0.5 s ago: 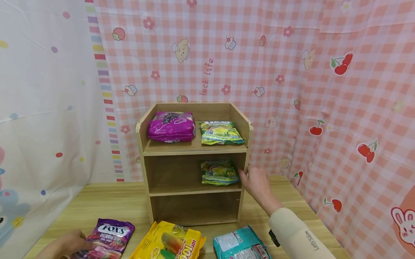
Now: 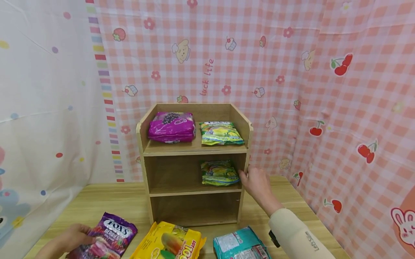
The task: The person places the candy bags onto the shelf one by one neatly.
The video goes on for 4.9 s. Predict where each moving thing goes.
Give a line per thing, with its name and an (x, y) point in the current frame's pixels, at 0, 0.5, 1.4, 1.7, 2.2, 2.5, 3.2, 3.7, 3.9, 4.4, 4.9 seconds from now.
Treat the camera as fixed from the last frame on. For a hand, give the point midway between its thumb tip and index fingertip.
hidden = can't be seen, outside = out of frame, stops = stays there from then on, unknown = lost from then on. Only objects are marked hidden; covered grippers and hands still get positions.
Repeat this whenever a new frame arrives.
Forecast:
purple Fox's berries candy bag: hidden (113, 221) (119, 196) (124, 199) (138, 203) (152, 205) (169, 197) (175, 187) stops

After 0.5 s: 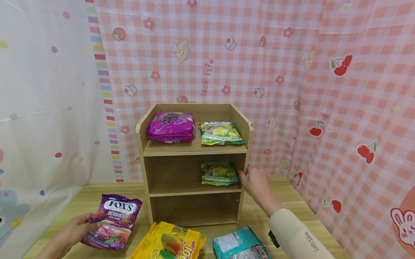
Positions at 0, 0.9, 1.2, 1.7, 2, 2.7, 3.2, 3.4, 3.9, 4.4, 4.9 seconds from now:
purple Fox's berries candy bag: (113, 222) (119, 196) (124, 200) (137, 203) (152, 205) (168, 197) (175, 187) stops
left hand: (107, 218) (113, 196) (118, 197) (127, 203) (142, 202) (157, 196) (160, 183) (158, 182) (157, 185) (178, 201) (179, 202)

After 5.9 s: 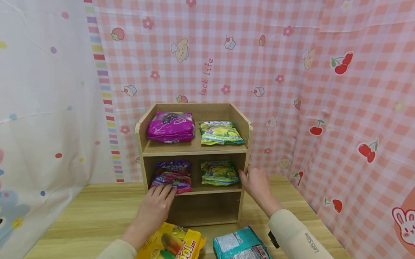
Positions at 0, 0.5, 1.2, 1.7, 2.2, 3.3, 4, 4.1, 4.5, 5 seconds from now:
left hand: (176, 189) (180, 196) (182, 196) (183, 195) (184, 195) (182, 206) (174, 224) (173, 225) (166, 225) (161, 230)

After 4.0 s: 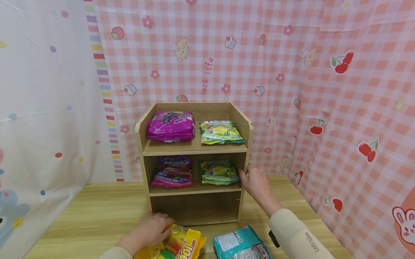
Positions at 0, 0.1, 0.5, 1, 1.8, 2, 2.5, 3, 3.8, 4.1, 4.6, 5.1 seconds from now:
yellow Lot 100 mango candy bag: (169, 247) (169, 247) (170, 248) (169, 248) (170, 247) (173, 245) (173, 245) (173, 240) (173, 232) (173, 222) stops
left hand: (174, 223) (174, 224) (166, 225) (161, 229) (157, 233) (156, 234) (158, 240) unknown

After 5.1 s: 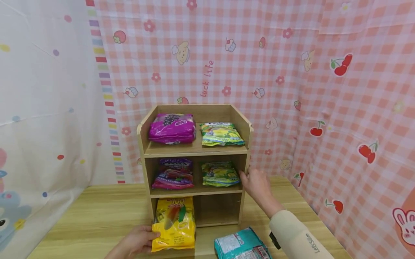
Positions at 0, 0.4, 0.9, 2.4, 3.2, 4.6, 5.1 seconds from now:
yellow Lot 100 mango candy bag: (174, 223) (175, 216) (176, 217) (176, 213) (176, 214) (175, 210) (176, 208)
left hand: (163, 231) (163, 218) (160, 215) (176, 225) (184, 238) (183, 228) (182, 223)

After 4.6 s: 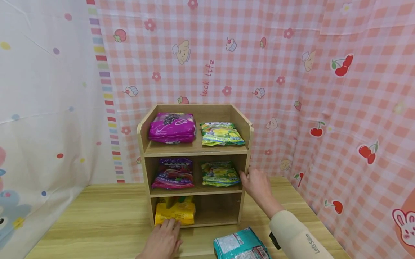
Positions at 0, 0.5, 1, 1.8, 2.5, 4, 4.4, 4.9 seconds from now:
left hand: (182, 228) (182, 222) (181, 223) (172, 223) (157, 218) (151, 174) (151, 176) (150, 178)

